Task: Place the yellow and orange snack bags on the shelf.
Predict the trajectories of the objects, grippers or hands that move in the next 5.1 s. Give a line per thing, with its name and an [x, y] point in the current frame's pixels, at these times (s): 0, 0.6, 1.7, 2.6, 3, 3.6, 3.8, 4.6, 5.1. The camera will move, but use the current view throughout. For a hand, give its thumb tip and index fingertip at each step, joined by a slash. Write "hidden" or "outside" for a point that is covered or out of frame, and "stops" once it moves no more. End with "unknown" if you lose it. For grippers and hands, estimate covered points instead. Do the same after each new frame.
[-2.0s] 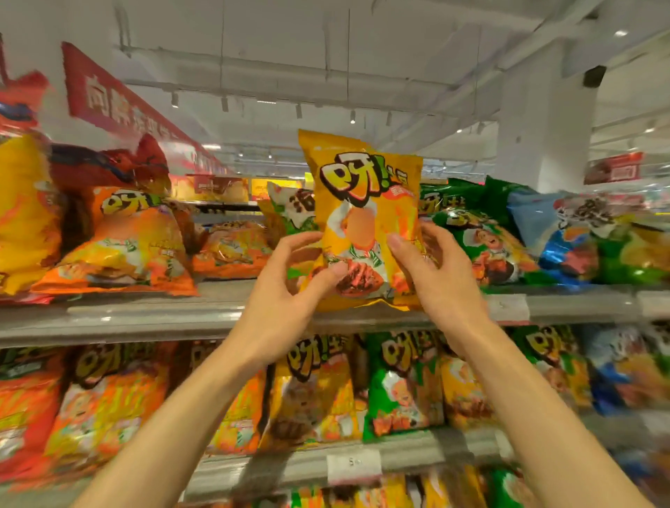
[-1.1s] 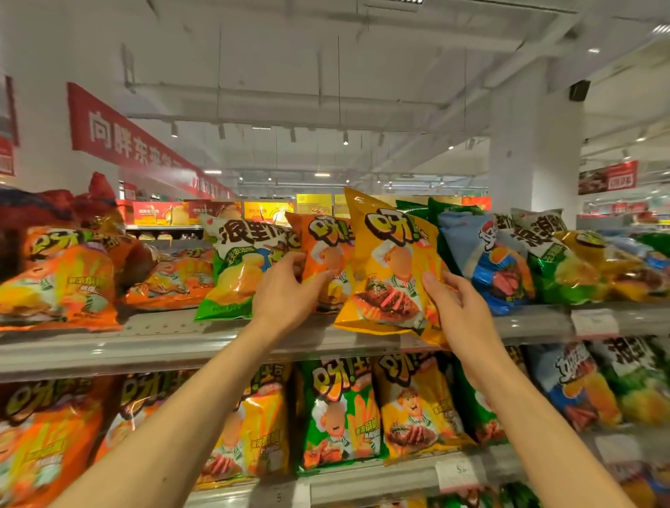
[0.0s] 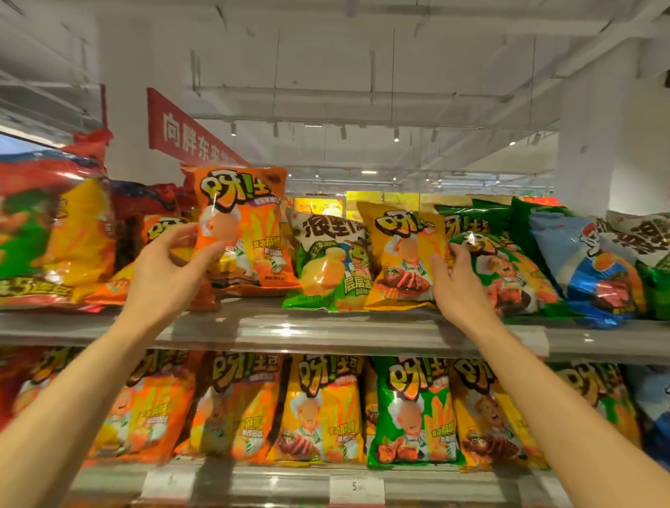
yellow chef snack bag: [406, 257] [407, 261] [423, 258] stops
orange chef snack bag: [243, 228] [258, 261] [250, 256] stops
green and white snack bag: [330, 262] [330, 262] [330, 262] [322, 246] [383, 290] [591, 445] outside outside outside
left hand: [222, 237]/[205, 220] [239, 266]/[229, 257] [313, 250]/[306, 240] [288, 237]/[285, 215] [319, 301]/[322, 282] [410, 445]/[407, 421] [495, 458]/[488, 436] outside outside
right hand: [434, 251]/[448, 242] [395, 270]/[431, 239] [346, 250]/[364, 262] [327, 235]/[355, 227] [392, 293]/[409, 268] [620, 475]/[648, 433] outside outside outside

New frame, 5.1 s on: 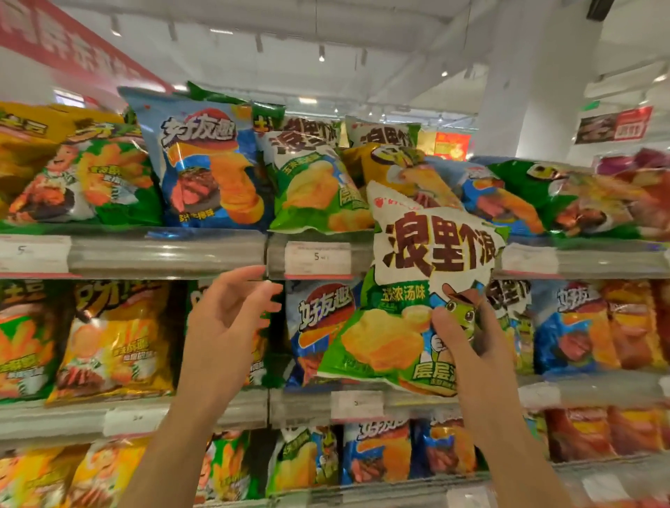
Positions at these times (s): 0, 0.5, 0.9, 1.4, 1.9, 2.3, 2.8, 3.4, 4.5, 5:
green and white snack bag: [421, 291] [506, 251] [506, 199] [498, 184] [479, 167] [401, 179] [402, 191] stops
yellow chef snack bag: [403, 180] [403, 180] [403, 180] [413, 173] [356, 141] [306, 140] [311, 147] [324, 146] outside outside
left hand: [267, 286]/[267, 270] [401, 232]/[399, 222] [420, 163]/[370, 174] [435, 161]/[389, 170] [369, 106]/[318, 102] [304, 100]/[247, 92] [304, 121]/[251, 109] [323, 140]/[264, 117] outside outside
right hand: [435, 311]/[458, 281] [565, 266]/[547, 243] [577, 192]/[541, 184] [565, 172]/[523, 176] [539, 152]/[501, 162] [437, 157]/[444, 151] [419, 180]/[430, 160] [449, 176]/[450, 159] [213, 447]/[210, 437] [37, 386]/[41, 375]

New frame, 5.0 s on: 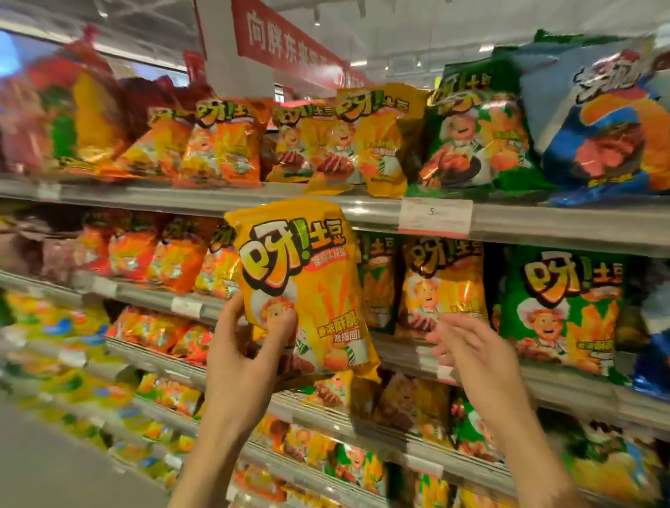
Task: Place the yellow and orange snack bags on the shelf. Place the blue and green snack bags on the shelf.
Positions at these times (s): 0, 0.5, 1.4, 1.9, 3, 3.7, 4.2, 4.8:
yellow chef snack bag: [301, 290] [238, 244] [230, 139] [271, 123] [283, 137] stops
left hand: [284, 317]/[254, 280] [214, 266]/[205, 243] [201, 144]/[204, 131] [259, 120]/[242, 90] [255, 144]/[260, 133] [287, 273]/[292, 265] [444, 259]/[440, 243] [494, 142]/[483, 119]
right hand: [437, 328]/[436, 320] [343, 284]/[341, 277] [340, 216]/[343, 208] [329, 164]/[359, 117] [337, 161]/[363, 138] [487, 315]/[491, 303] outside [643, 116]/[664, 107]

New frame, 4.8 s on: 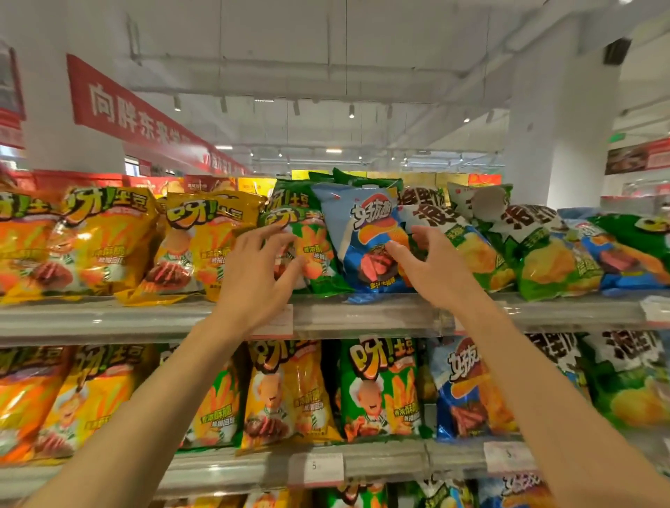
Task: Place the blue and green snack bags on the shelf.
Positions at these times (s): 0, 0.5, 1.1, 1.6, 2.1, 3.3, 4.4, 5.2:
blue chip bag: [366, 239] [368, 237] [376, 219] [386, 220] [384, 217] outside outside outside
left hand: [301, 256]/[293, 236] [298, 260]/[293, 239] [293, 259]/[289, 236] [290, 260]/[287, 236] [289, 271]/[285, 243] [588, 409]/[577, 393] outside outside
right hand: [388, 242]/[399, 235] [374, 241]/[392, 239] [383, 219]/[404, 215] [392, 214]/[398, 227] [386, 227]/[399, 231] outside outside outside

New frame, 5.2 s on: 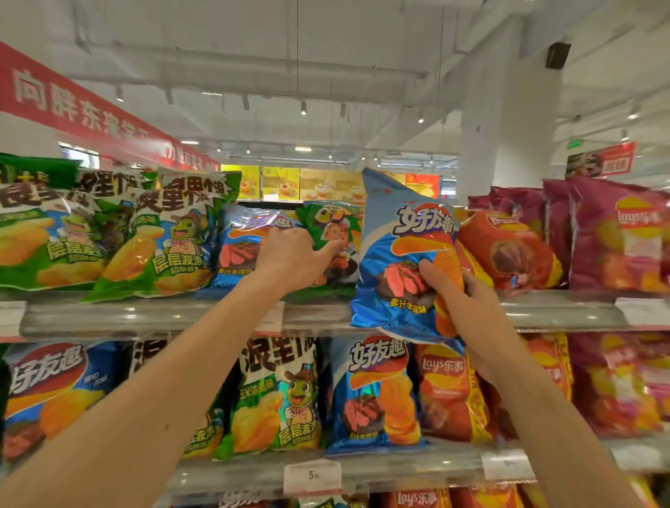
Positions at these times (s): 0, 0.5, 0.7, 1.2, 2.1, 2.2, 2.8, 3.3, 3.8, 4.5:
blue chip bag: [410, 262] [417, 258] [418, 257] [412, 233] [342, 246] [343, 246] [341, 246] [351, 245] stops
green chef snack bag: [333, 243] [337, 242] [338, 237] [316, 206] [227, 222] [225, 221] [219, 224] [208, 263] outside outside
left hand: [342, 237]/[306, 271] [342, 233]/[327, 228] [352, 228]/[339, 228] [321, 201]/[292, 174] [212, 216]/[186, 188] [211, 217]/[185, 189] [206, 210]/[184, 189] [180, 274]/[148, 238] outside outside
right hand: [426, 265]/[427, 290] [429, 262]/[425, 286] [433, 261]/[429, 290] [426, 239]/[423, 260] [339, 239]/[371, 221] [338, 241]/[377, 205] [334, 249]/[361, 219] [340, 293]/[339, 290] [215, 458]/[216, 454] [6, 430]/[5, 426]

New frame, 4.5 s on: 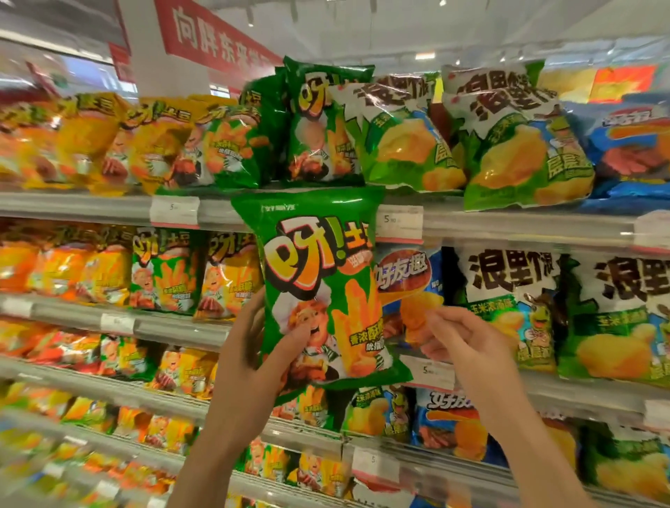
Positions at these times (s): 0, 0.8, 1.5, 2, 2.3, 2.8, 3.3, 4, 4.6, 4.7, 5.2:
green chef snack bag: [319, 288] [193, 225] [265, 102] [314, 128] [304, 128] [292, 127] [263, 104] [299, 122] [292, 121] stops
green and white snack bag: [403, 138] [403, 138] [386, 134] [402, 124] [387, 134] stops
left hand: [303, 335]/[282, 282] [179, 262]/[170, 216] [257, 108]/[241, 83] [303, 121]/[282, 104] [254, 118]/[247, 99] [238, 135]/[220, 113] [231, 127]/[213, 108] [228, 131]/[222, 108] [233, 156]/[232, 132] [226, 163]/[225, 140] [194, 291]/[203, 279]
right hand: [430, 319]/[424, 315] [356, 263]/[350, 259] [374, 137]/[432, 112] [382, 128]/[444, 103] [344, 112]/[386, 72] [277, 118]/[314, 78] [256, 107]/[290, 59] [279, 128]/[321, 85] [293, 122]/[319, 102] [303, 130]/[319, 119] [324, 313]/[323, 311]

